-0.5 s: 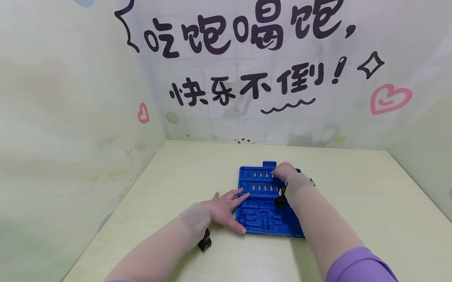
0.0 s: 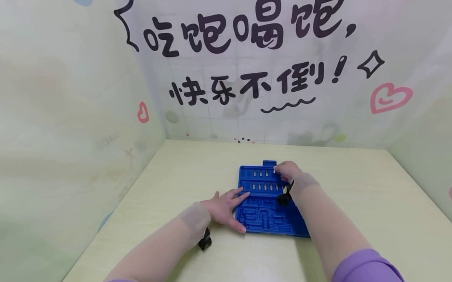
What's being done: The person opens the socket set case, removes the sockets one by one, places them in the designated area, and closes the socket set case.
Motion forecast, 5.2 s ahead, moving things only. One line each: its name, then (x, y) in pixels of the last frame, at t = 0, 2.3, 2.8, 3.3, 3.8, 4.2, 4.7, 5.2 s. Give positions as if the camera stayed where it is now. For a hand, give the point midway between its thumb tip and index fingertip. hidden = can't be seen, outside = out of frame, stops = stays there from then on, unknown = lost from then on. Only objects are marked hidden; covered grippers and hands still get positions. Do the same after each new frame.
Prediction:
small silver bit socket: (275, 170) (316, 182) stops

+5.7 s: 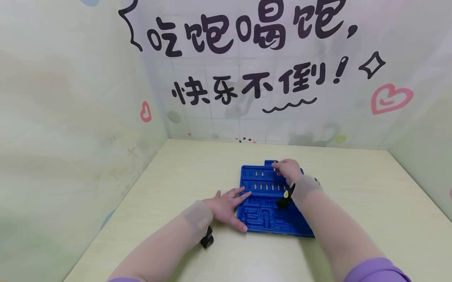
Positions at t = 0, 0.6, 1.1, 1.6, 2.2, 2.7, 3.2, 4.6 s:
small silver bit socket: (274, 168) (311, 163) (322, 178) stops
right hand: (267, 166) (303, 164) (315, 181) (313, 183) (315, 182) (317, 181) (298, 165) (257, 170)

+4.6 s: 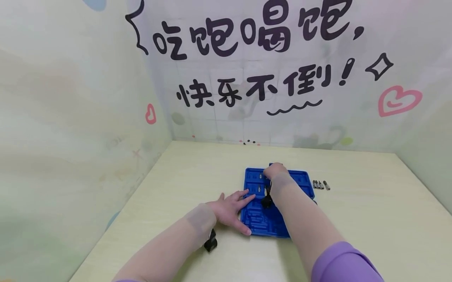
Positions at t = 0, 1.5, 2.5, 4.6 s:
small silver bit socket: (266, 175) (267, 176) (316, 166) (333, 188)
right hand: (261, 172) (263, 173) (307, 163) (318, 170)

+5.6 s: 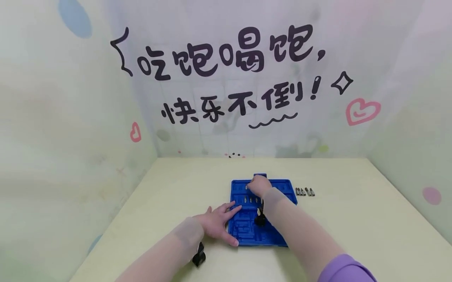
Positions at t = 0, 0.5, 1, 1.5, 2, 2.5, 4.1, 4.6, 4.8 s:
small silver bit socket: (246, 187) (245, 188) (244, 188) (246, 189) (247, 182) (280, 174) (314, 191) stops
right hand: (242, 184) (240, 186) (239, 185) (239, 186) (241, 180) (272, 174) (312, 193) (302, 181) (286, 184)

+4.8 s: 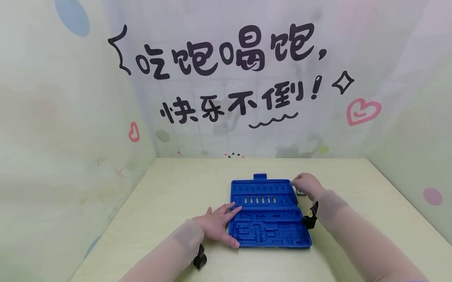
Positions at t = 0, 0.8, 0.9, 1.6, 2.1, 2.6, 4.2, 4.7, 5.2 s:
small silver bit socket: (274, 200) (274, 200) (274, 199) (274, 199) (277, 193) (304, 183) (319, 192) stops
right hand: (287, 184) (270, 197) (269, 197) (267, 196) (273, 191) (296, 183) (316, 190) (290, 184) (269, 198)

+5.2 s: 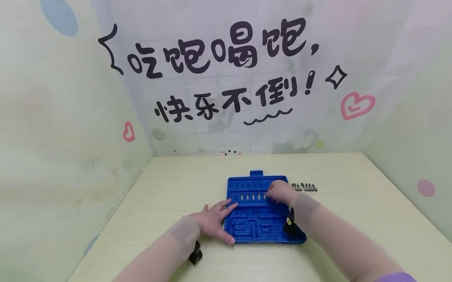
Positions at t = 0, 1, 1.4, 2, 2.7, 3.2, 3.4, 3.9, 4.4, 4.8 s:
small silver bit socket: (265, 196) (264, 196) (265, 196) (266, 192) (307, 178) (318, 187) (317, 187) (317, 187) (317, 187) hidden
right hand: (264, 194) (258, 195) (258, 196) (260, 190) (298, 179) (314, 186) stops

